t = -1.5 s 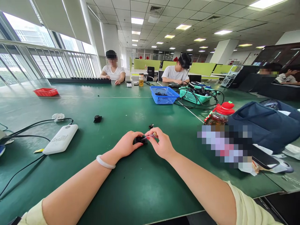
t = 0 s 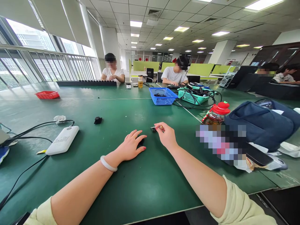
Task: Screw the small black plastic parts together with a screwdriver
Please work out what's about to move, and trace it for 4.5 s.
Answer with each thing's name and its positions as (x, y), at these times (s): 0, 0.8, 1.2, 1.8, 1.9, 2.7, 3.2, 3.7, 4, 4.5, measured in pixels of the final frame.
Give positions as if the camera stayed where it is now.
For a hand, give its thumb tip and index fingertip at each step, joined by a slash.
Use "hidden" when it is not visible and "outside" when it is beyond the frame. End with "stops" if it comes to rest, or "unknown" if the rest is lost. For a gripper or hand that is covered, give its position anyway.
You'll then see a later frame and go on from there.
black plastic part with square base: (138, 139) (134, 137) (134, 137) (135, 140) (132, 137) (91, 126) (89, 134) stops
left hand: (145, 147)/(146, 136) (136, 139)/(139, 133) (137, 140)/(138, 133) (138, 142)/(139, 139) (134, 139)/(135, 136) (94, 124)/(94, 121) (87, 125)/(87, 122) (91, 125)/(86, 129) (92, 127)/(86, 130) (92, 129)/(85, 129)

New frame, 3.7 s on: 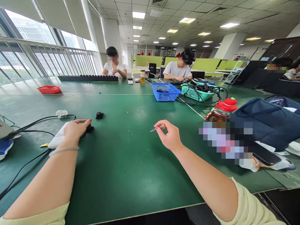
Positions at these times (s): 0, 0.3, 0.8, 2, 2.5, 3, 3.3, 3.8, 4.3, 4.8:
black plastic part with square base: (90, 129) (90, 129) (90, 129) (90, 129) (90, 129) (91, 129) (91, 129) (91, 127) (91, 127) (141, 136)
thin black plastic frame: hidden hidden hidden hidden hidden hidden (90, 125) (90, 124) (113, 129) (139, 134)
left hand: (91, 120)/(86, 123) (92, 122)/(87, 125) (93, 123)/(86, 123) (86, 128)/(91, 121) (84, 134)/(80, 134) unknown

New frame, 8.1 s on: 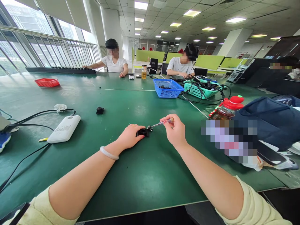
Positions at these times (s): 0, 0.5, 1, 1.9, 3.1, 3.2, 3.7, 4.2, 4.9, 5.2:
small silver screwdriver: (162, 122) (159, 127) (159, 129) (165, 121) (162, 124) stops
black plastic part with square base: (144, 133) (144, 133) (145, 133) (145, 133) (110, 121) (99, 120) (94, 118) (94, 118) (90, 123) (90, 123)
thin black plastic frame: (140, 131) (140, 132) (140, 132) (139, 123) hidden hidden hidden hidden hidden hidden
left hand: (144, 135)/(145, 128) (146, 136)/(148, 129) (146, 136)/(148, 130) (141, 126)/(141, 121) (112, 122)/(115, 116) (101, 121)/(103, 114) (94, 118)/(96, 115) (95, 117)/(96, 113) (86, 114)/(84, 117) (89, 116)/(86, 118)
right hand: (163, 120)/(164, 121) (158, 125)/(158, 126) (159, 127)/(158, 128) (165, 120)/(165, 120) (164, 121)/(163, 119) (163, 121)/(163, 119) stops

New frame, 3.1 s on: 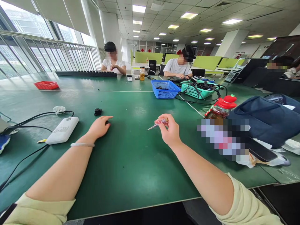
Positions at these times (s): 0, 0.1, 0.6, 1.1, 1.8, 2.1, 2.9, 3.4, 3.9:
black plastic part with square base: (107, 122) (97, 121) (92, 120) (92, 120) (88, 125) (88, 125) (88, 125) (90, 124) (90, 123)
left hand: (110, 124)/(113, 118) (99, 122)/(102, 115) (92, 120)/(94, 117) (93, 118)/(94, 115) (85, 116)/(82, 118) (88, 117)/(85, 120) unknown

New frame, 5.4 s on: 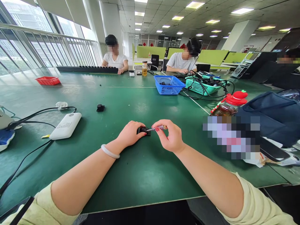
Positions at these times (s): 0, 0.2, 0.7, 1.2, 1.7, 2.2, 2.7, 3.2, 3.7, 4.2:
small silver screwdriver: (156, 128) (155, 130) (141, 147) (162, 122) (161, 122) (162, 122) (162, 121) (163, 121) (164, 120) (162, 121)
right hand: (157, 128)/(154, 127) (155, 130)/(152, 129) (141, 153)/(137, 160) (165, 115)/(167, 116) (162, 118)/(165, 117) (163, 114)/(167, 115) (163, 113)/(167, 115) (166, 112)/(169, 116) (167, 112)/(170, 114) (165, 113)/(168, 115)

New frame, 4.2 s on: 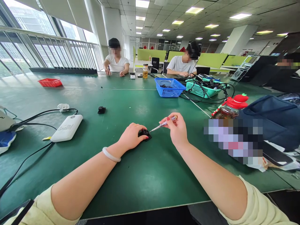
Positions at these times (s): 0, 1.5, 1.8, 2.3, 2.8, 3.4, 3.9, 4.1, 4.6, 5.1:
left hand: (148, 136)/(147, 131) (147, 135)/(147, 129) (146, 135)/(148, 129) (146, 135)/(148, 129) (145, 134)/(148, 129) (143, 134)/(147, 128) (142, 133)/(147, 128) (142, 133)/(147, 128) (142, 133)/(146, 128) (142, 133)/(146, 124)

